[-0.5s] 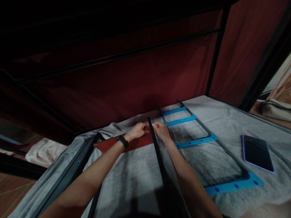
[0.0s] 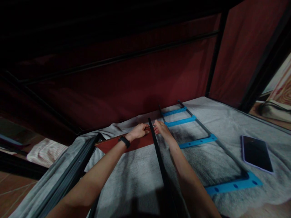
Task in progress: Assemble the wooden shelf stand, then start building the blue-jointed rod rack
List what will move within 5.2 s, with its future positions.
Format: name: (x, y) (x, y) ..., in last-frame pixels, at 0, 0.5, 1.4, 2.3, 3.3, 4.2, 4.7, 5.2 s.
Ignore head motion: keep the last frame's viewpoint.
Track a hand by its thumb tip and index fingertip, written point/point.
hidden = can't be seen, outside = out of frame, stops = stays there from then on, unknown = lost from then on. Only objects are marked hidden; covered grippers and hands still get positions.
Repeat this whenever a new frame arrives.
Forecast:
right hand: (155, 123)/(153, 127) (154, 124)/(154, 128) (154, 124)/(153, 129) (160, 139)/(157, 140) stops

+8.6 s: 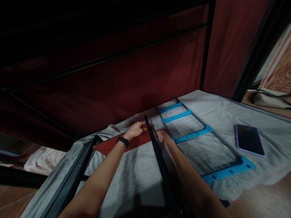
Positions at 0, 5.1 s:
black metal side frame: (161, 165) (155, 169)
right hand: (160, 136)/(156, 136) (152, 134)/(152, 137)

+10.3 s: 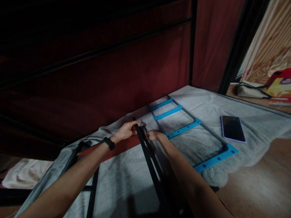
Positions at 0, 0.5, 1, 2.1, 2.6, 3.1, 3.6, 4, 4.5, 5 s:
black metal side frame: (152, 170) (153, 170) (153, 168) (154, 164) (155, 165) (155, 160) (156, 161) (156, 163) stops

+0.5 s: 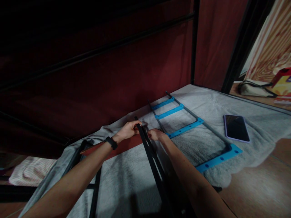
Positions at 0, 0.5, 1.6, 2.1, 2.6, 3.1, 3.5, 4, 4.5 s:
black metal side frame: (155, 170) (155, 168) (155, 163) (156, 164) (157, 159) (157, 161) (157, 163) stops

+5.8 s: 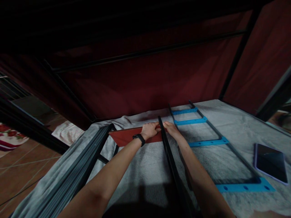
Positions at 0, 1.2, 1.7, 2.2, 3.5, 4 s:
black metal side frame: (173, 165) (174, 158) (174, 155) stops
black metal side frame: (95, 159) (95, 159) (95, 159) (95, 159) (95, 159) (79, 177)
left hand: (160, 129)/(159, 126) (160, 130)/(160, 127) (161, 130)/(160, 128) (160, 130)/(160, 128) (158, 133)/(158, 122) (112, 129)/(112, 133)

